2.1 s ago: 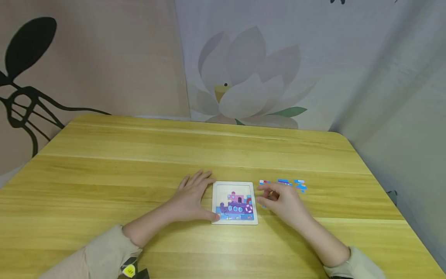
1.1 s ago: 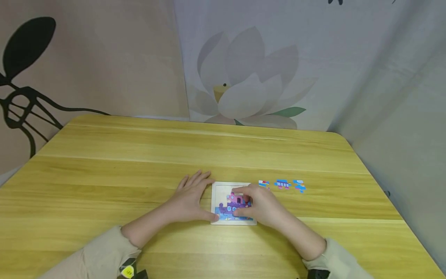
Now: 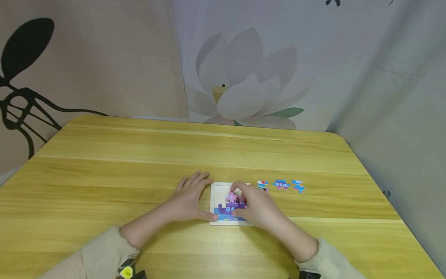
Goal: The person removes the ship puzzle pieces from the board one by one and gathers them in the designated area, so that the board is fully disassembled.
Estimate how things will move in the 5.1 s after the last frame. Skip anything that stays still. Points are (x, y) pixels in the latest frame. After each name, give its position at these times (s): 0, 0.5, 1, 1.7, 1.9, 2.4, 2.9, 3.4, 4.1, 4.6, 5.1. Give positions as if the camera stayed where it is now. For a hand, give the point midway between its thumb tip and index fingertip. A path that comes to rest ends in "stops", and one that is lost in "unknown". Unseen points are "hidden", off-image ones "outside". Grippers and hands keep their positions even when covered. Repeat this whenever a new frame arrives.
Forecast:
pink and purple cabin puzzle piece: (232, 200) (233, 199) (235, 199) (255, 194) (264, 194) (280, 197) (284, 200) stops
right hand: (227, 202) (230, 200) (232, 198) (253, 193) (261, 192) (276, 195) (282, 198) (281, 198) (275, 196) (254, 199) (244, 202)

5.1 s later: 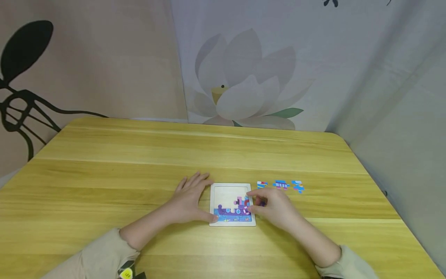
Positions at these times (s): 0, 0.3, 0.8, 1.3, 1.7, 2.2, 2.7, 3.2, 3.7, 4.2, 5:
pink, red and blue edge puzzle piece: (242, 201) (242, 201) (243, 201) (243, 201) (243, 202) (244, 203) (250, 200) (264, 199) (283, 199) (299, 199) (302, 202)
right hand: (243, 203) (241, 204) (242, 205) (243, 204) (244, 203) (246, 204) (252, 201) (266, 198) (284, 196) (298, 194) (300, 192)

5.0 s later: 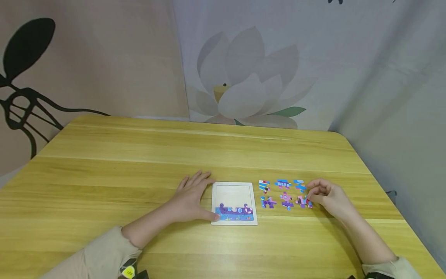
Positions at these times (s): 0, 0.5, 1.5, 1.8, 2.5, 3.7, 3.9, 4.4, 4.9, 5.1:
right hand: (302, 191) (303, 193) (304, 195) (299, 190) (262, 198) (223, 210) stops

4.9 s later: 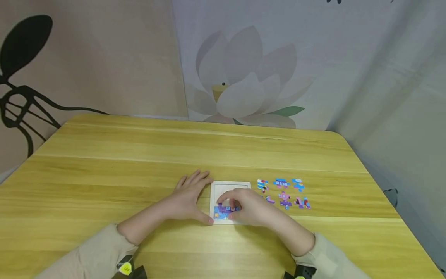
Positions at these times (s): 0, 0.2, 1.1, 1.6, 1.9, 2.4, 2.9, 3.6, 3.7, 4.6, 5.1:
blue corner puzzle piece with ship bow: (221, 212) (220, 211) (221, 211) (222, 211) (229, 210) (248, 212) (265, 217) (269, 221) (269, 220) (268, 221) (268, 226)
right hand: (220, 210) (220, 210) (219, 209) (220, 206) (226, 205) (246, 208) (261, 212) (264, 215) (264, 215) (263, 214) (248, 212)

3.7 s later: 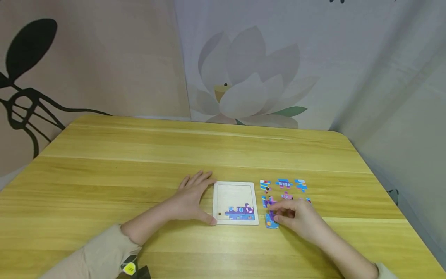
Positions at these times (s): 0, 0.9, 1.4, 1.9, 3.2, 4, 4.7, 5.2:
right hand: (267, 216) (265, 215) (251, 212) (238, 212) (236, 214) (237, 214) (235, 214) (239, 211)

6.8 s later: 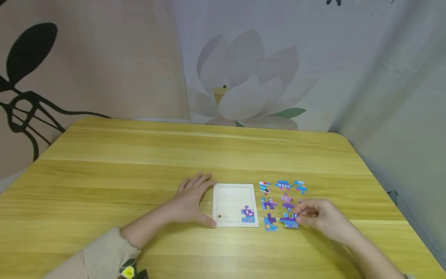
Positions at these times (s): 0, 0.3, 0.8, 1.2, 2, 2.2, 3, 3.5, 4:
right hand: (290, 218) (291, 221) (291, 223) (285, 217) (254, 212) (248, 212) (244, 215) stops

